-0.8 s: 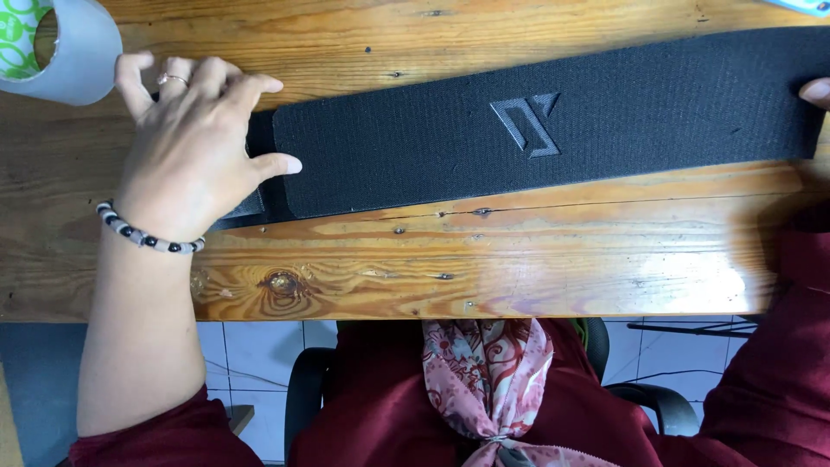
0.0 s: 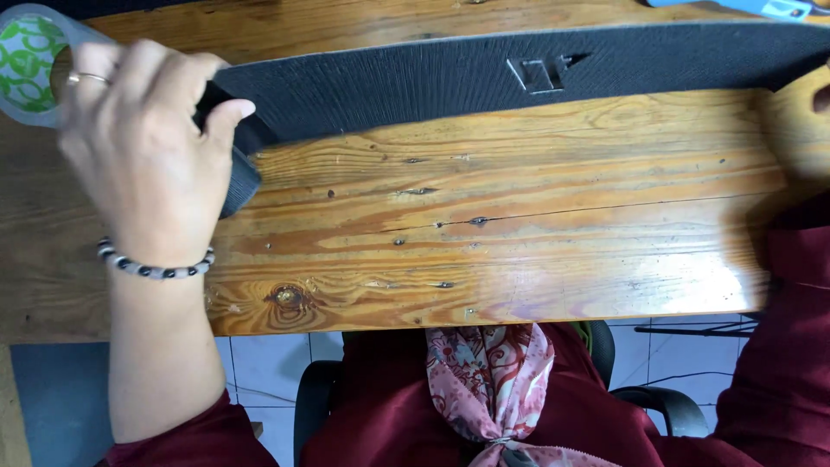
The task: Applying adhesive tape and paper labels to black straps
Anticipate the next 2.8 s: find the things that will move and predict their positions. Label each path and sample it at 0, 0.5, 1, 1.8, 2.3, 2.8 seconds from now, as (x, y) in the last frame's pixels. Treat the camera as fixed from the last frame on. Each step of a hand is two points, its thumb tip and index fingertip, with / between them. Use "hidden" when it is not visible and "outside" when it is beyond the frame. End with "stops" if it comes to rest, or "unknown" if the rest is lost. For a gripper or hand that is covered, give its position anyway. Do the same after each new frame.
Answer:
black strap with logo: (512, 75) (499, 46) (505, 49) (503, 54) (505, 53) (511, 59)
left hand: (249, 109)/(212, 73) (230, 68)/(181, 51) (242, 70)/(217, 71) (232, 63)/(216, 49) (240, 50)/(216, 49) (251, 44)/(221, 46)

